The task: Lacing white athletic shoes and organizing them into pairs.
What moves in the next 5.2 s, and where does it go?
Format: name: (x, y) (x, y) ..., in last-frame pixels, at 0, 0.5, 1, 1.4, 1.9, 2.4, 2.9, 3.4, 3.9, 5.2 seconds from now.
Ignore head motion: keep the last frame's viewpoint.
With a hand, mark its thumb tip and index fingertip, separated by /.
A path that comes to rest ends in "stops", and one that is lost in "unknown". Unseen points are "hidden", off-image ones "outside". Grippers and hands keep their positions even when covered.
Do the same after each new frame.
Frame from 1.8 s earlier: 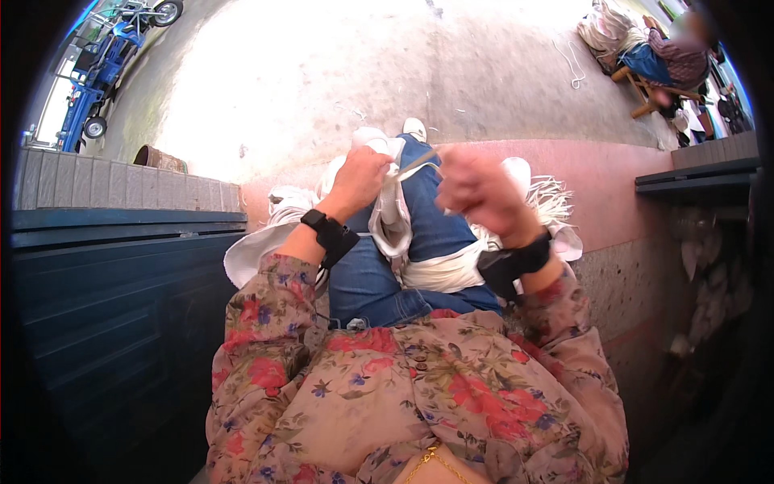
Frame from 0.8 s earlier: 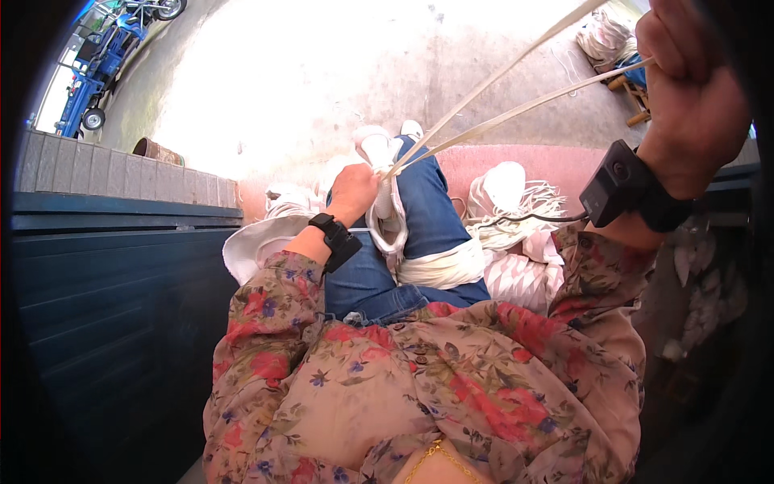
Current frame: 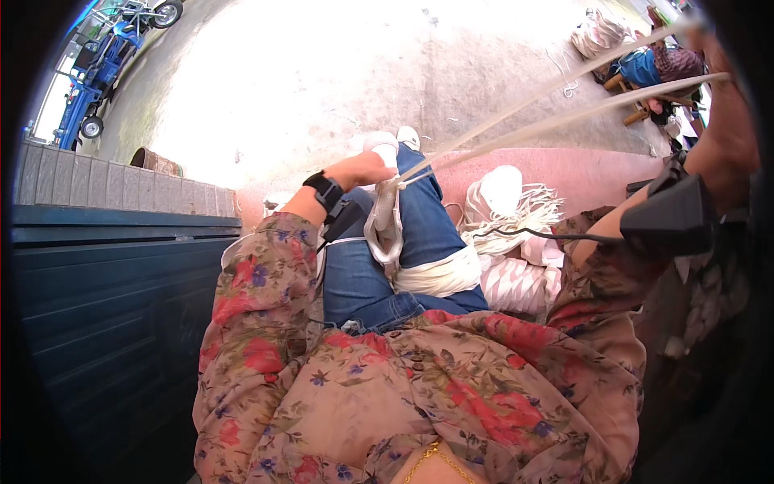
flat white shoelace: hidden hidden (472, 130) (447, 179) (468, 126) (478, 147) (407, 188) (401, 180) (401, 185) (428, 101)
left hand: (399, 172)/(378, 181) (392, 167)/(374, 171) (373, 190)/(367, 194) (372, 170)/(369, 177) (389, 169)/(379, 182) (375, 188)/(369, 196) (371, 176)/(365, 182) (366, 182)/(367, 187) (376, 199)/(372, 181) (397, 156)/(398, 166)

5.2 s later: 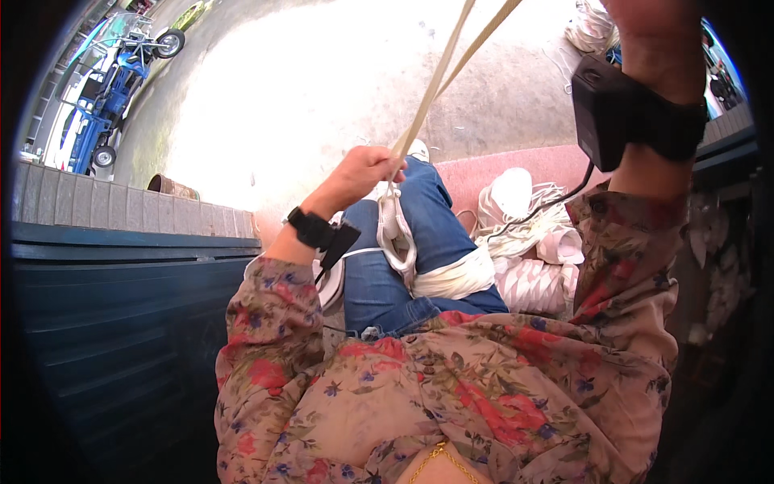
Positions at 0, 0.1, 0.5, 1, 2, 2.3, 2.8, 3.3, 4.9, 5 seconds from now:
flat white shoelace: (423, 111) (423, 117) (387, 192) (388, 190) (386, 199) (382, 200) (385, 201) (398, 190) (405, 189) (407, 189)
left hand: (400, 166)/(402, 176) (389, 161)/(393, 173) (348, 137)/(358, 146) (315, 148)/(328, 156) (362, 216)/(365, 219) (361, 214)/(362, 216) (371, 212)/(370, 217) (390, 203)/(386, 208) (393, 203)/(389, 196) (392, 203)/(388, 196)

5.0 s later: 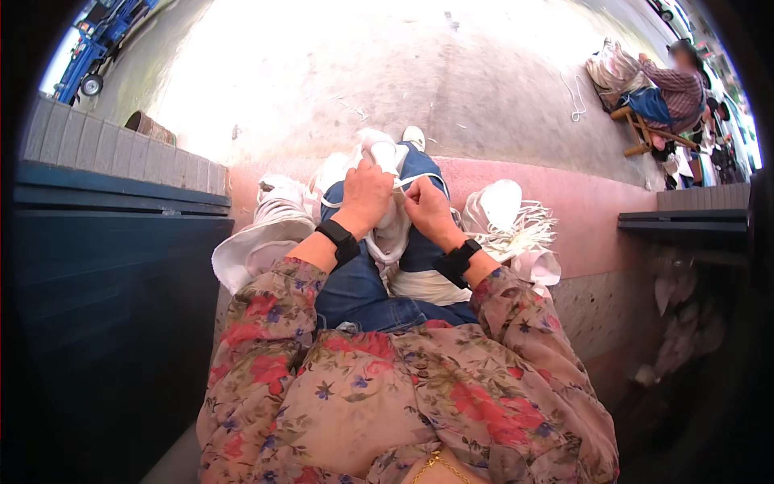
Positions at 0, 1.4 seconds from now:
flat white shoelace: (409, 180) (471, 171)
left hand: (391, 192)/(387, 184) (414, 185)/(412, 185)
right hand: (409, 197)/(414, 194) (613, 144)/(600, 145)

